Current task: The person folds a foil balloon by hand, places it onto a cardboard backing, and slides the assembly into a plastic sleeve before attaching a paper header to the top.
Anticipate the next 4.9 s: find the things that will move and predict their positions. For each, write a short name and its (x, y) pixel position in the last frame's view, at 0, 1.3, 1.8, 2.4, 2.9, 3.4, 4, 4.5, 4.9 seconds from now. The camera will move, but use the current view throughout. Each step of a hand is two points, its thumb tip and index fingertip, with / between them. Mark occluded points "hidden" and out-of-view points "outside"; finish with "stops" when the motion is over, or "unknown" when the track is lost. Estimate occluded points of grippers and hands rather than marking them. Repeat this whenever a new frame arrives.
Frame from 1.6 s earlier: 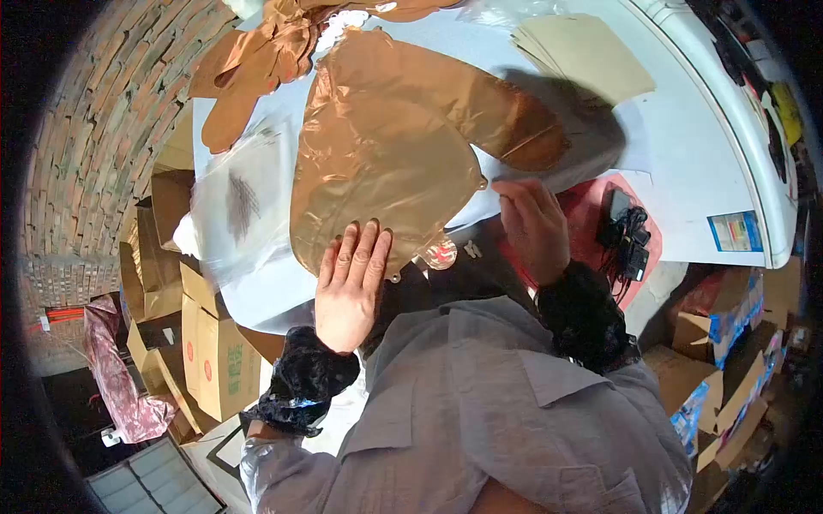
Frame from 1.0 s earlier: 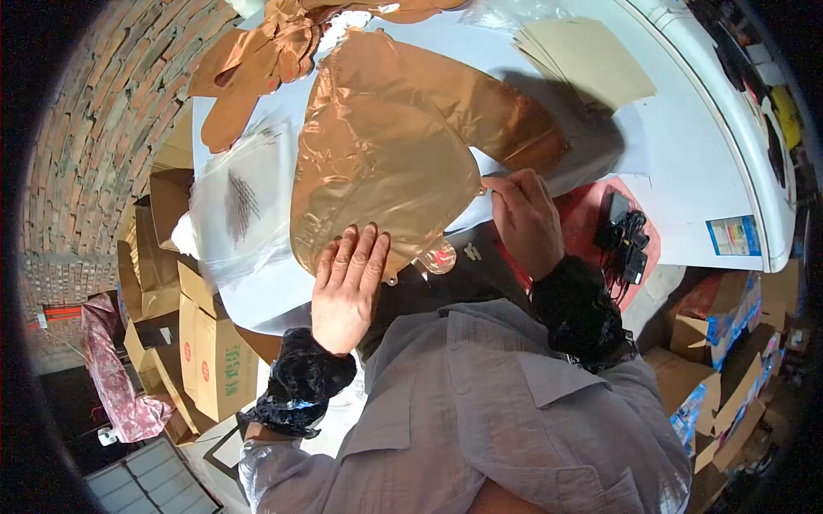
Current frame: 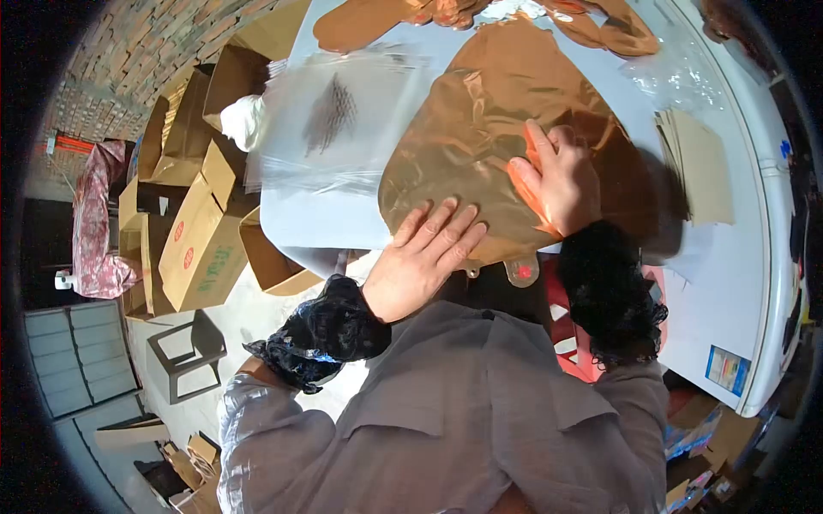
left hand: (443, 260)/(476, 221) (504, 271)/(476, 238) (493, 237)/(476, 213) (527, 244)/(534, 219) (522, 258)/(535, 196) (533, 257)/(545, 197) (543, 260)/(551, 209) (395, 223)/(362, 193) (406, 201)/(400, 200)
right hand: (515, 163)/(533, 125) (519, 163)/(532, 122) (523, 162)/(531, 129) (535, 168)/(532, 125) (536, 163)/(533, 124) (528, 157)/(536, 126) (538, 168)/(532, 131) stops

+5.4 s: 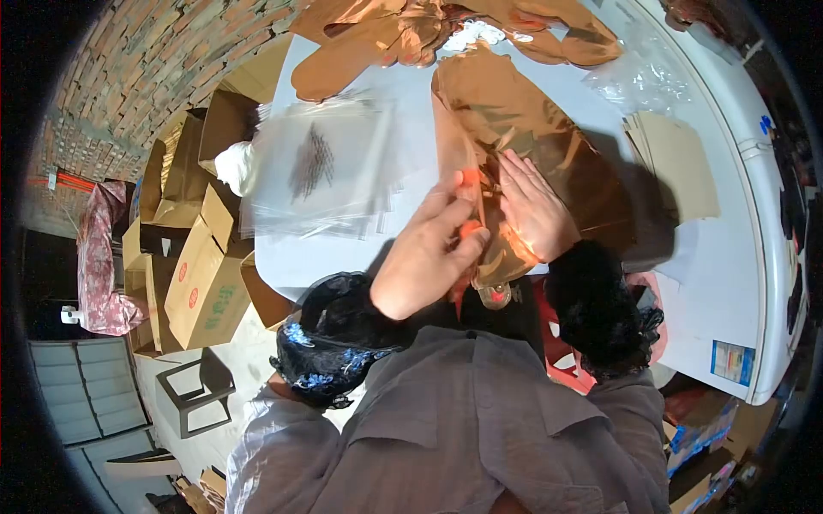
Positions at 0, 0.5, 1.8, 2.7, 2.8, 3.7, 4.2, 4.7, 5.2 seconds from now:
left hand: (479, 237)/(474, 218) (498, 240)/(493, 222) (482, 209)/(495, 185) (467, 107)/(474, 100) (459, 99)/(462, 85) (473, 157)/(471, 116) (465, 131)/(447, 91) (482, 182)/(478, 135) (488, 192)/(486, 144)
right hand: (502, 202)/(499, 163) (510, 207)/(503, 165) (511, 196)/(506, 173) (502, 203)/(509, 184) (502, 203)/(508, 185) (503, 206)/(506, 176) (502, 214)/(505, 165) (501, 212)/(503, 174) (508, 198)/(506, 176)

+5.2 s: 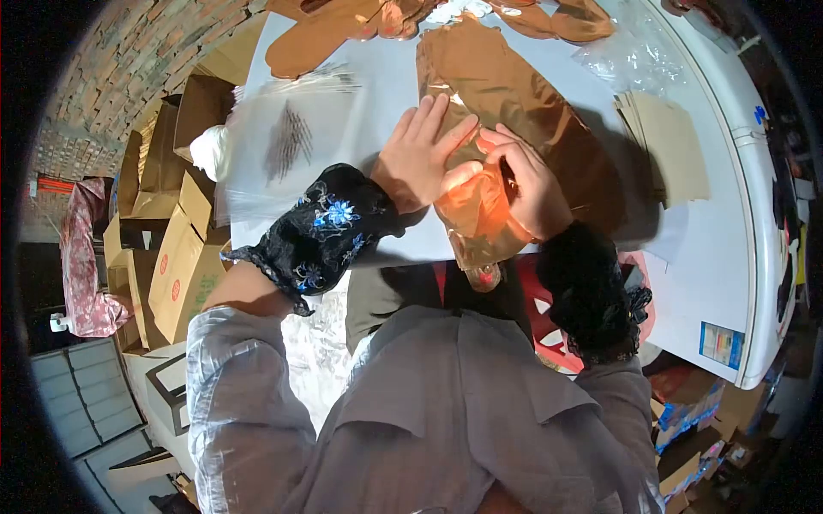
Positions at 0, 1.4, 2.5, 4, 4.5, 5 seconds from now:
copper foil balloon: (491, 128) (497, 140) (496, 135) (506, 141) (501, 139) (490, 135)
left hand: (475, 168)/(472, 118) (482, 175)/(473, 115) (488, 174)/(479, 117) (494, 207)/(500, 159) stops
right hand: (495, 174)/(494, 151) (540, 190)/(535, 166) (502, 241)/(507, 183) (597, 187)/(625, 165) (607, 176)/(609, 176) (552, 181)/(556, 174)

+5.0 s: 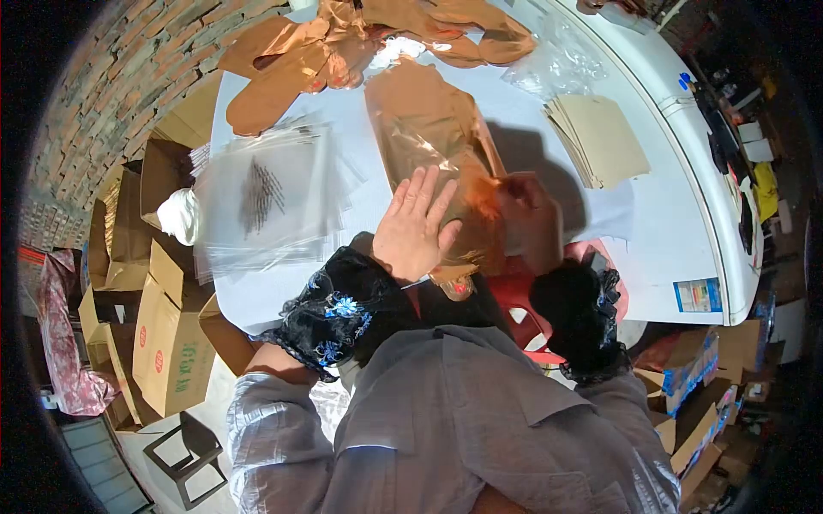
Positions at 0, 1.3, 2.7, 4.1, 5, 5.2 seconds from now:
left hand: (453, 225)/(452, 181) (414, 190)/(418, 158) (419, 191)/(432, 167) (423, 190)/(436, 165) (399, 182)/(412, 163) (379, 184)/(390, 159)
right hand: (501, 190)/(502, 184) (446, 237)/(442, 225) (426, 259)/(430, 242) (412, 254)/(418, 229) (447, 218)/(447, 185) (447, 215)/(446, 186)

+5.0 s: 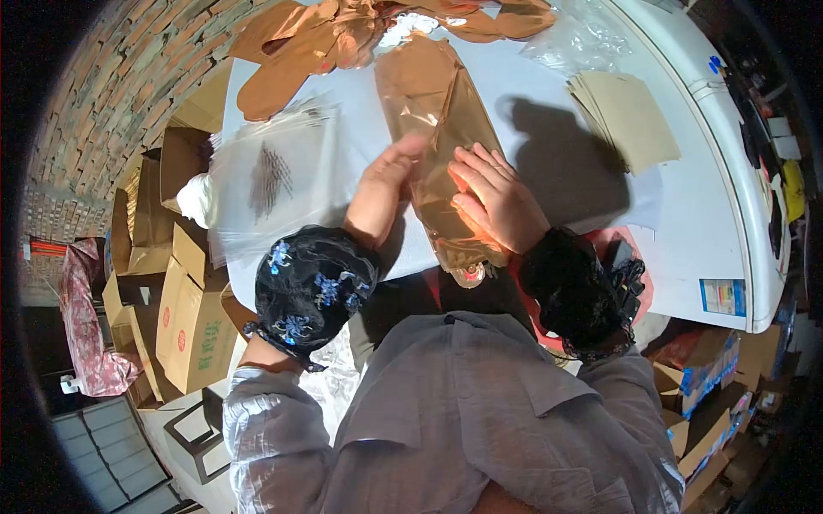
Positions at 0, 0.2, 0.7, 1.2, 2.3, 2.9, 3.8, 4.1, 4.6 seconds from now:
copper foil balloon: (442, 144) (441, 146) (441, 145) (442, 144) (448, 149) (459, 147) (444, 145) stops
left hand: (408, 163)/(423, 143) (387, 165)/(398, 139) (407, 172)/(409, 142) (408, 173)/(408, 142) (436, 191)/(426, 145) (455, 188)/(444, 137) (445, 197)/(435, 149) (421, 168)/(439, 126) (420, 158)/(433, 126)
right hand: (459, 201)/(459, 166) (460, 197)/(458, 166) (455, 199)/(459, 163) (462, 236)/(463, 176) (515, 202)/(518, 175) (552, 171)/(552, 169) (452, 214)/(462, 180) (454, 221)/(460, 177) (453, 224)/(456, 178)

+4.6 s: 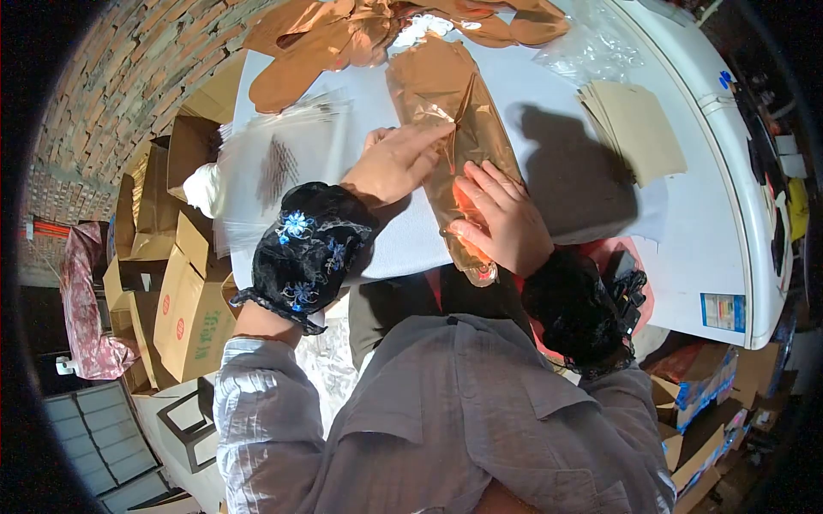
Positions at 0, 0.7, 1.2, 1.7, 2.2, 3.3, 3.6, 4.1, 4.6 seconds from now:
copper foil balloon: (454, 146) (455, 138) (457, 129) (458, 139) (457, 141) (464, 145) (472, 144) (466, 143) (456, 147)
beige cardboard backing sheet: (638, 130) (638, 130) (638, 130) (638, 130) (638, 130) (638, 130) (638, 130) (641, 126) (510, 138)
left hand: (429, 158)/(443, 128) (480, 157)/(488, 126) (474, 87)/(477, 60) (453, 199)/(461, 158) (453, 204)/(465, 160) (453, 200)/(465, 160) (453, 201)/(466, 162) (453, 203)/(465, 162) (450, 203)/(454, 169)
right hand: (459, 226)/(465, 180) (457, 230)/(466, 182) (462, 227)/(465, 176) (460, 228)/(469, 178) (489, 226)/(504, 170) (528, 218)/(523, 181) (628, 159)/(647, 127) (636, 160)/(639, 157) (506, 166)/(498, 144)

